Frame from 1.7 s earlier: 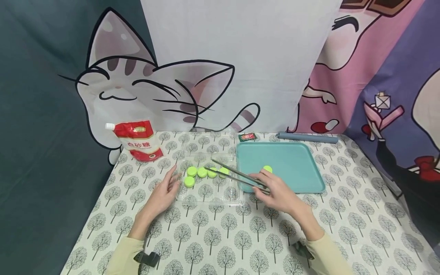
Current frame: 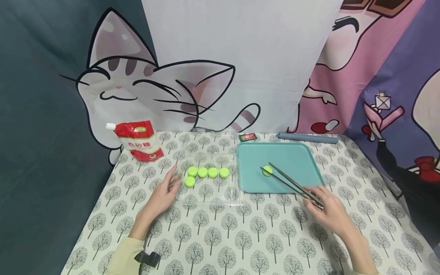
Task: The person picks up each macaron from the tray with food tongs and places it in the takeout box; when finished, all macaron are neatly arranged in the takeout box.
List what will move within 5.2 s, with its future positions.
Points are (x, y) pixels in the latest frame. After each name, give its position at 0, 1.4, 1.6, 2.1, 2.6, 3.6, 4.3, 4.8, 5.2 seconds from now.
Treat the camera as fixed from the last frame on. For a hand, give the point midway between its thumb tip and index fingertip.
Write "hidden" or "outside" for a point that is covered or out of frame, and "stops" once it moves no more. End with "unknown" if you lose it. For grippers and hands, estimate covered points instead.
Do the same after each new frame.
metal food tongs: (292, 184) (293, 184) (290, 181) (274, 175) (247, 177) (226, 186) (233, 182) (254, 174) (276, 170)
green macaron: (267, 170) (267, 164) (262, 160) (245, 155) (218, 161) (201, 181) stops
right hand: (306, 196) (306, 197) (303, 194) (287, 187) (261, 187) (240, 192) (247, 190) (268, 185) (289, 182)

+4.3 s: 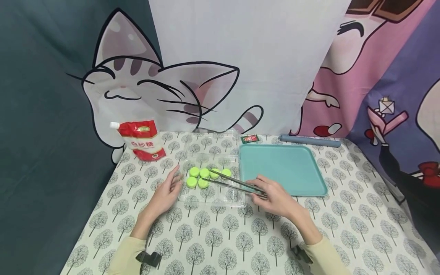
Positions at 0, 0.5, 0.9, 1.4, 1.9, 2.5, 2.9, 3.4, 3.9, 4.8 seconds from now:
metal food tongs: (235, 183) (257, 176) (279, 172) (306, 168) (328, 169) (341, 175) (338, 181) (336, 185) (338, 189) (338, 189)
right hand: (249, 191) (270, 187) (291, 185) (317, 184) (338, 184) (352, 187) (348, 192) (342, 195) (318, 155) (250, 132)

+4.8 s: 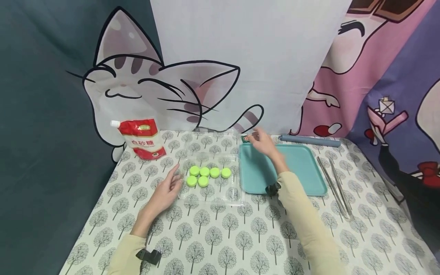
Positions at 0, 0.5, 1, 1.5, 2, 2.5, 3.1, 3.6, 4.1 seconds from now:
left hand: (179, 173) (179, 173) (180, 173) (179, 171) (175, 172) (169, 173) (174, 180) (176, 189) (178, 196)
right hand: (250, 131) (239, 132) (244, 115) (246, 123) (247, 151) (248, 182) (249, 199) (246, 202) (248, 199)

